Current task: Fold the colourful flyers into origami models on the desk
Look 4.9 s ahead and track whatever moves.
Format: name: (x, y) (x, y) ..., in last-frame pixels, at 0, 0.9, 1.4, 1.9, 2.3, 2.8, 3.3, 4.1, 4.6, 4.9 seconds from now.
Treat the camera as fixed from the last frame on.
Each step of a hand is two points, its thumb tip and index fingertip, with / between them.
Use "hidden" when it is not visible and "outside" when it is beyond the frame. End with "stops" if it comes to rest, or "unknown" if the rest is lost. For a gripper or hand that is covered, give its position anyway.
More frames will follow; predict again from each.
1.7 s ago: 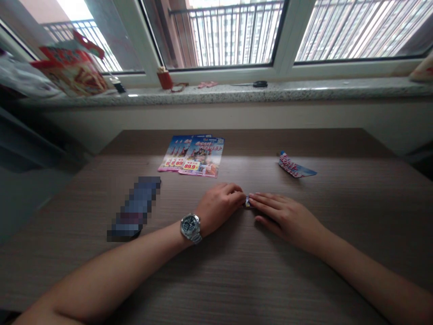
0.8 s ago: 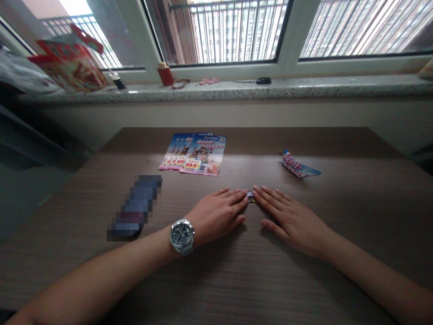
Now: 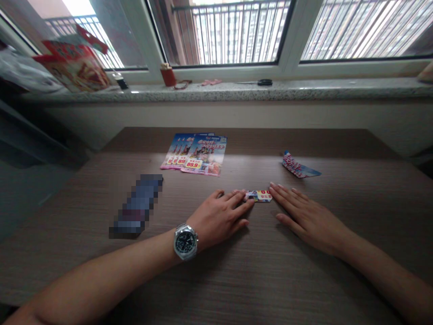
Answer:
folded flyer origami, blue with price print: (256, 196) (254, 194) (257, 197) (256, 202) (256, 197) (261, 197) stops
left hand: (249, 222)/(256, 202) (252, 222)/(258, 201) (253, 220)/(258, 203) (252, 209)/(256, 199) (248, 202)/(250, 197) (252, 205)/(257, 197) (259, 213)/(266, 197) (259, 211)/(265, 195) stops
right hand: (279, 217)/(271, 190) (267, 216)/(254, 198) (271, 205)/(258, 198) (268, 211)/(257, 206) (269, 209)/(260, 203) (264, 209)/(257, 201) (265, 209)/(265, 199) (266, 211)/(266, 199) stops

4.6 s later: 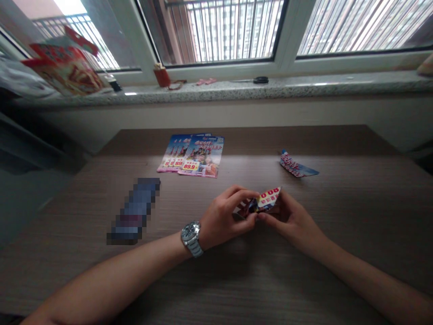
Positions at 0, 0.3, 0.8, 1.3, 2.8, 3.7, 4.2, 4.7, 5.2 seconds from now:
folded flyer origami, blue with price print: (260, 202) (259, 202) (260, 203) (258, 202) (260, 196) (258, 195) (258, 190) (257, 184) (259, 191)
folded flyer origami, blue with pink lettering: (294, 167) (294, 167) (294, 167) (294, 167) (294, 167) (295, 169) (275, 177) (260, 197) (258, 202)
left hand: (255, 216)/(260, 198) (252, 215)/(259, 198) (253, 217)/(262, 197) (251, 215)/(260, 195) (242, 201)/(245, 198) (242, 201)/(244, 197) (239, 196)/(243, 193) (237, 192)/(238, 186) (239, 195)/(241, 188)
right hand: (261, 216)/(264, 204) (261, 216)/(264, 204) (260, 216)/(263, 204) (261, 216)/(263, 203) (277, 203)/(275, 190) (305, 174)/(307, 173) (296, 183)/(295, 182) (284, 201)/(278, 201) (280, 205)/(274, 205)

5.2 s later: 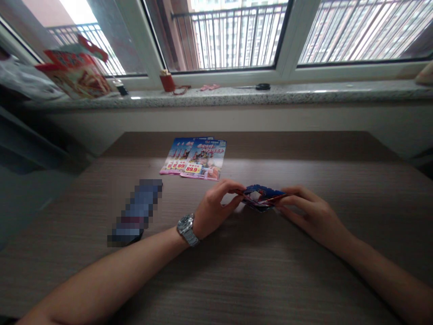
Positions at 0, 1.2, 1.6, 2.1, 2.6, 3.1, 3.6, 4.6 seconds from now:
left hand: (242, 198)/(244, 191) (243, 204)/(248, 194) (244, 207)/(241, 196) (243, 206)/(252, 196) (243, 206)/(251, 197) (244, 206)/(250, 196) (243, 206)/(250, 191) (246, 209)/(255, 196)
right hand: (282, 209)/(277, 209) (285, 205)/(277, 200) (289, 202)/(284, 199) (289, 201)/(282, 199) (286, 204)/(280, 202) (286, 205)/(281, 204) (287, 204)/(282, 203) (283, 211)/(279, 207)

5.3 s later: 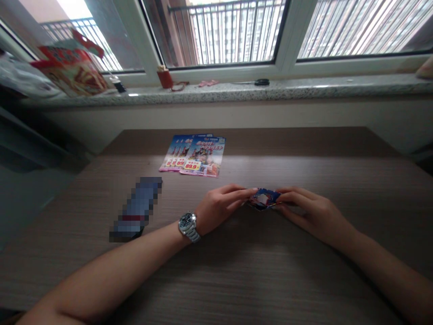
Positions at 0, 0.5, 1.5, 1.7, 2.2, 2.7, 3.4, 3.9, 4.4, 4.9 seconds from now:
left hand: (244, 201)/(257, 191) (244, 200)/(255, 191) (245, 201)/(250, 199) (247, 202)/(249, 200) (247, 203)/(249, 203) (247, 204)/(251, 195) (248, 204)/(250, 196) (247, 206)/(249, 198) (247, 207)/(250, 195) (244, 204)/(252, 195)
right hand: (282, 208)/(278, 206) (285, 207)/(280, 206) (282, 206)/(278, 189) (280, 207)/(280, 193) (282, 206)/(276, 196) (282, 207)/(273, 195) (284, 211)/(270, 196) (283, 212)/(268, 198) (283, 211)/(271, 199) (282, 209)/(274, 196)

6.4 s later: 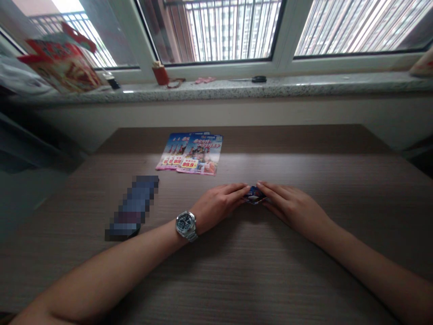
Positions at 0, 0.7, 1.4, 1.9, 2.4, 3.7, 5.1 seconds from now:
folded flyer origami, blue with pink lettering: (254, 200) (254, 204) (255, 204) (263, 186) (286, 170) stops
left hand: (244, 201)/(253, 190) (250, 214)/(255, 194) (249, 213)/(255, 195) (243, 203)/(249, 178) (243, 206)/(246, 189) (242, 206)/(246, 189) (219, 178)/(216, 163)
right hand: (266, 204)/(256, 187) (264, 210)/(258, 196) (266, 213)/(259, 194) (277, 196)/(273, 186) (294, 177)/(294, 169) (294, 178)/(297, 170) (267, 209)/(256, 193)

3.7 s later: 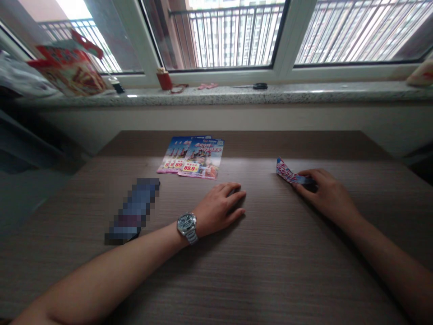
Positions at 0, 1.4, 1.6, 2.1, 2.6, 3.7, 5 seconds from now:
flat colourful flyer: (202, 158) (202, 158) (202, 157) (216, 168) (235, 181) (245, 190) (254, 199)
left hand: (243, 211)/(248, 194) (221, 182)/(218, 168) (221, 182)/(214, 169) (233, 196)/(229, 181) (247, 219)/(247, 197) (223, 183)/(216, 170) (244, 215)/(249, 197)
right hand: (296, 184)/(298, 176) (269, 214)/(257, 198) (269, 214)/(257, 198) (268, 214)/(257, 197) (269, 212)/(258, 196) (270, 212)/(259, 199) (283, 195)/(278, 182)

